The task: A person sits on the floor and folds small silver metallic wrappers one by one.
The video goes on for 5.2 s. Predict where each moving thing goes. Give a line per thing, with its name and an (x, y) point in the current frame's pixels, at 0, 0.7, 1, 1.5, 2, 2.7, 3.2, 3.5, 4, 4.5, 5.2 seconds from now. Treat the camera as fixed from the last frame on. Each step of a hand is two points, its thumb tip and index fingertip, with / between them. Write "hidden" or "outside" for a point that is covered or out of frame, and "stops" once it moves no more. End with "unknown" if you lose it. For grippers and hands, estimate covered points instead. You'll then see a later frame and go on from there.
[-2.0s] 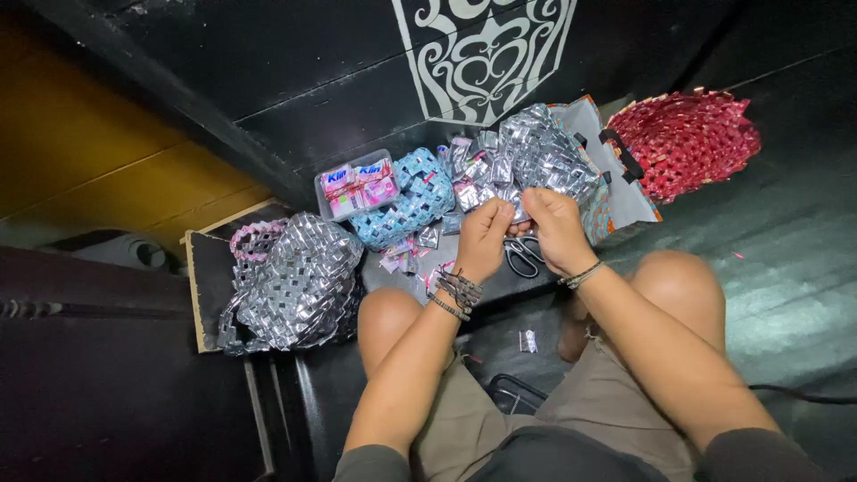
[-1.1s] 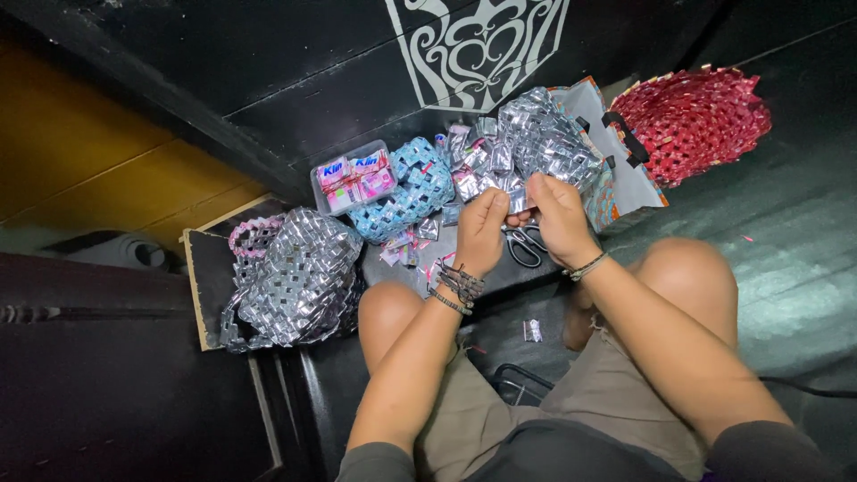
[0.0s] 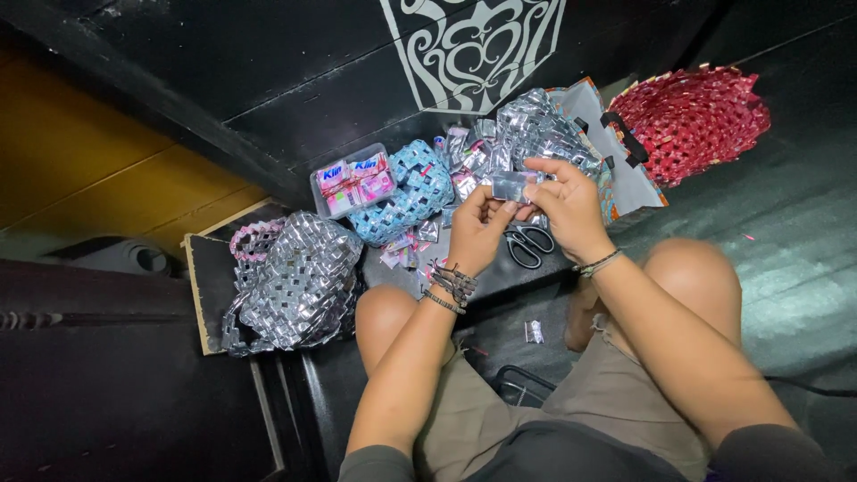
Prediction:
small silver foil wrapper: (512, 186) (511, 184) (510, 183) (500, 198) (492, 195) (496, 210) (516, 208) (518, 206) (517, 213) (513, 233) (504, 248)
left hand: (513, 204)/(510, 201) (496, 193)/(507, 203) (498, 192)/(510, 202) (495, 195)/(501, 195) (484, 191)/(499, 202) (520, 213)/(494, 192) (506, 196)/(504, 199) (506, 194)/(494, 196) (509, 195)/(511, 196) (512, 216)/(512, 217) (501, 236)/(494, 243)
right hand: (529, 190)/(530, 162) (533, 187)/(533, 157) (531, 188)/(531, 158) (519, 202)/(520, 165) (508, 203)/(512, 193) (509, 213)/(518, 226) (522, 214)/(516, 183) (537, 199)/(541, 173) (531, 199)/(520, 197) (526, 222)/(521, 218) (509, 249)/(513, 236)

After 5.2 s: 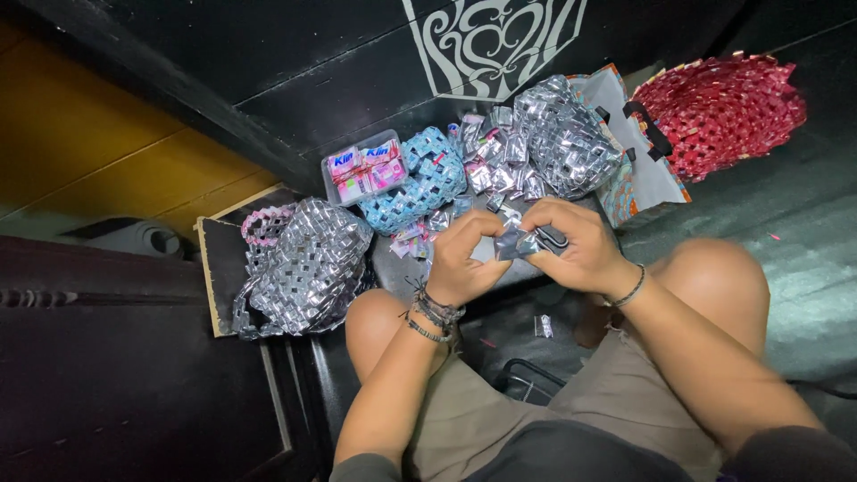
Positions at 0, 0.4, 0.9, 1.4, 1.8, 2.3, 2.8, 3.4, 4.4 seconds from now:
small silver foil wrapper: (516, 244) (514, 250) (510, 255) (499, 223) (503, 225) (510, 198) (513, 194) stops
left hand: (512, 231)/(505, 239) (514, 244)/(505, 249) (518, 263)/(491, 254) (489, 224)/(491, 237) (495, 221)/(498, 231) (512, 205)/(509, 199) (515, 197)/(512, 195) (504, 196)/(506, 194) (508, 191)/(508, 190)
right hand: (521, 245)/(525, 232) (523, 259)/(525, 245) (526, 262)/(538, 255) (516, 228)/(513, 216) (516, 221)/(520, 220) (522, 202)/(525, 184) (521, 196)/(522, 188) (513, 193)/(514, 189) (518, 190)/(516, 190)

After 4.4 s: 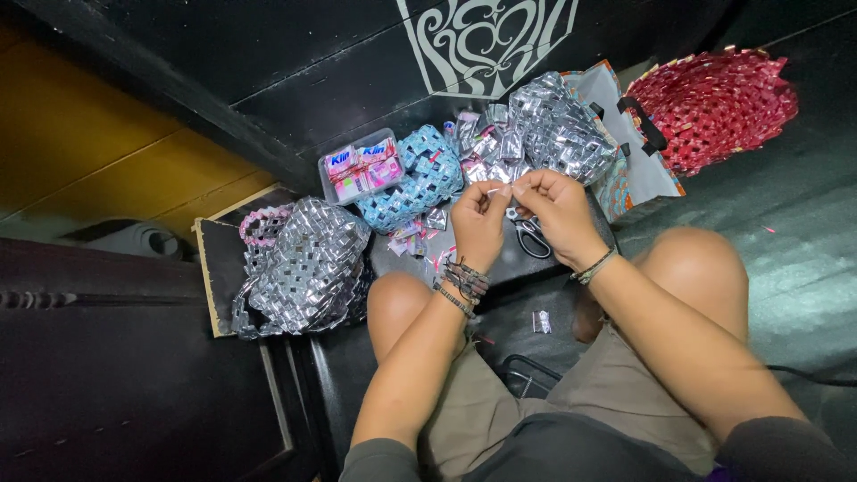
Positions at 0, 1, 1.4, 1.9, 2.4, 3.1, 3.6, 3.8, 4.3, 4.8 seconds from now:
small silver foil wrapper: (508, 189) (510, 182) (511, 183) (518, 182) (520, 193) (529, 200) (526, 193) (527, 189) (528, 200) (532, 206)
left hand: (506, 189)/(506, 188) (508, 186)/(503, 178) (509, 187)/(505, 191) (519, 191)/(513, 195) (517, 195)/(517, 189) (510, 201)/(512, 195) (516, 196)/(517, 177) (515, 194)/(513, 186) (515, 200)/(516, 190) (513, 207)/(517, 200)
right hand: (515, 188)/(514, 188) (525, 181)/(523, 174) (518, 192)/(516, 184) (529, 189)/(530, 177) (532, 190)/(529, 177) (554, 193)/(548, 185) (552, 193)/(546, 181) (540, 192)/(535, 170) (536, 197)/(528, 184) (556, 199)/(549, 194)

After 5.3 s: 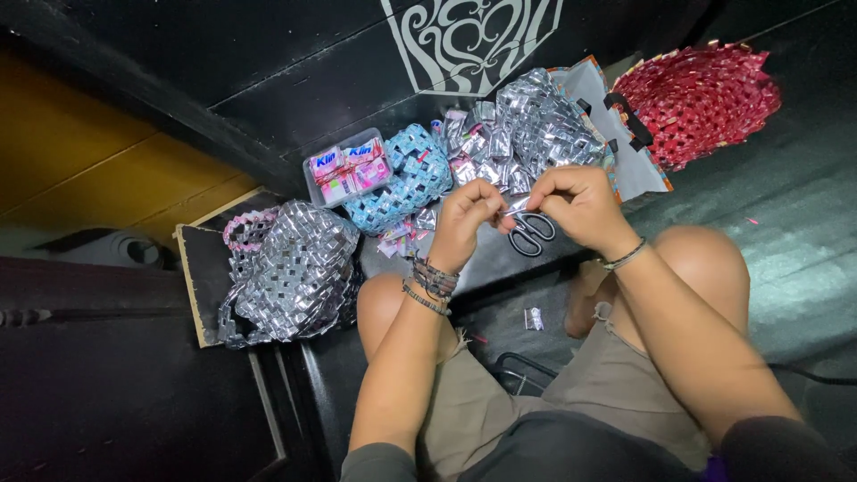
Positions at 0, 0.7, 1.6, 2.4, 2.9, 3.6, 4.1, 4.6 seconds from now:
small silver foil wrapper: (517, 206) (518, 204) (509, 200) (512, 191) (515, 186) (511, 186) (507, 173) (502, 175)
left hand: (496, 196)/(505, 204) (509, 200)/(511, 219) (492, 178)/(498, 217) (518, 190)/(519, 204) (498, 180)/(513, 197) (495, 177)/(508, 202) (504, 184)/(510, 187) (499, 180)/(506, 188)
right hand: (546, 203)/(533, 209) (541, 198)/(529, 212) (528, 192)/(526, 191) (530, 190)/(528, 187) (531, 183)/(527, 183) (524, 185)/(520, 173) (524, 178)/(524, 157) (516, 183)/(507, 172)

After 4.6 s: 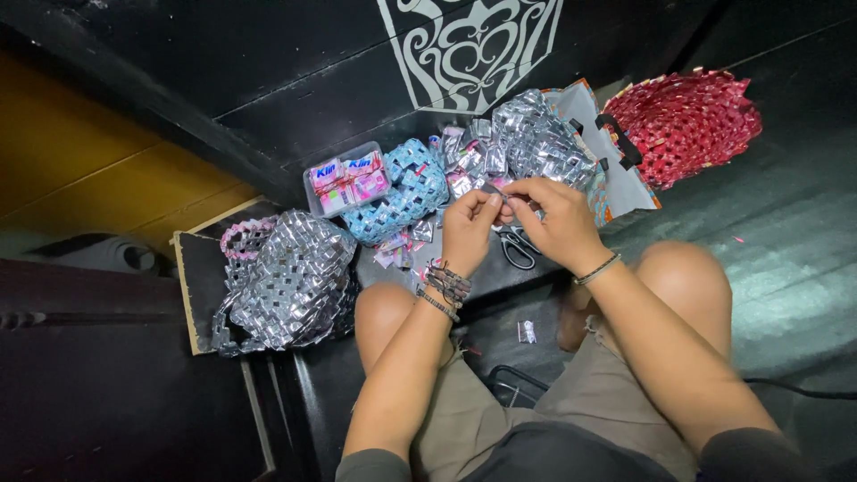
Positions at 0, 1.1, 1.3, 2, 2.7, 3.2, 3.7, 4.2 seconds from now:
small silver foil wrapper: (498, 193) (505, 204) (512, 204) (513, 202) (507, 239) (499, 262) (490, 228) (484, 218)
left hand: (496, 197)/(502, 205) (491, 200)/(492, 207) (498, 198)/(497, 217) (499, 198)/(502, 195) (495, 244)/(498, 236) (487, 275)/(473, 268) (478, 232)/(477, 245) (483, 225)/(482, 212)
right hand: (512, 200)/(503, 190) (506, 221)/(515, 194) (526, 200)/(524, 186) (532, 191)/(524, 189) (522, 240)/(524, 240) (527, 268)/(532, 261) (504, 231)/(503, 227) (495, 223)/(496, 221)

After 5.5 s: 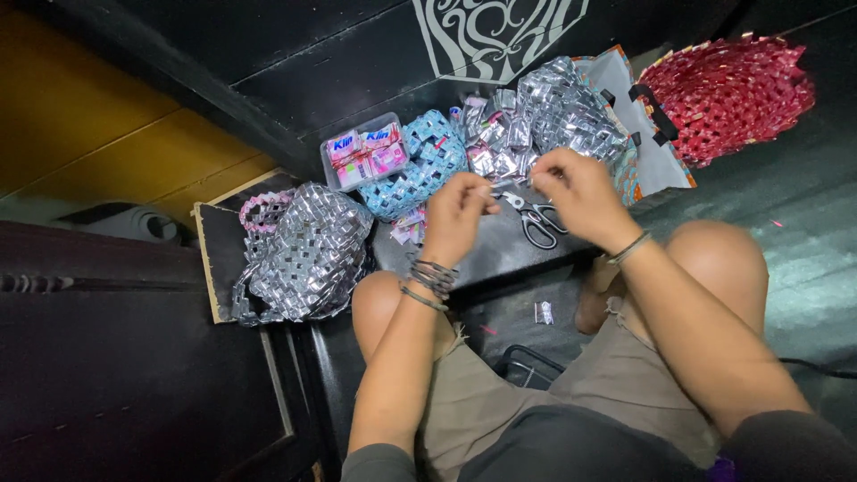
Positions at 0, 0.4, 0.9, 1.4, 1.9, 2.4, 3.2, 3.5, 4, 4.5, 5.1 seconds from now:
left hand: (483, 188)/(490, 187) (486, 180)/(486, 173) (510, 195)/(503, 171) (503, 185)/(503, 176) (499, 187)/(510, 183) (511, 195)/(510, 182) (513, 193)/(512, 188) (515, 190)/(509, 174) (506, 186)/(506, 176) (503, 181)/(504, 176) (512, 180)/(512, 174)
right hand: (536, 179)/(535, 177) (518, 183)/(506, 169) (517, 194)/(517, 169) (521, 184)/(517, 174) (527, 184)/(526, 189) (523, 195)/(522, 184) (525, 189)/(526, 185) (530, 184)/(529, 179) (521, 183)/(518, 172) (533, 171)/(530, 172) (520, 176)/(522, 167)

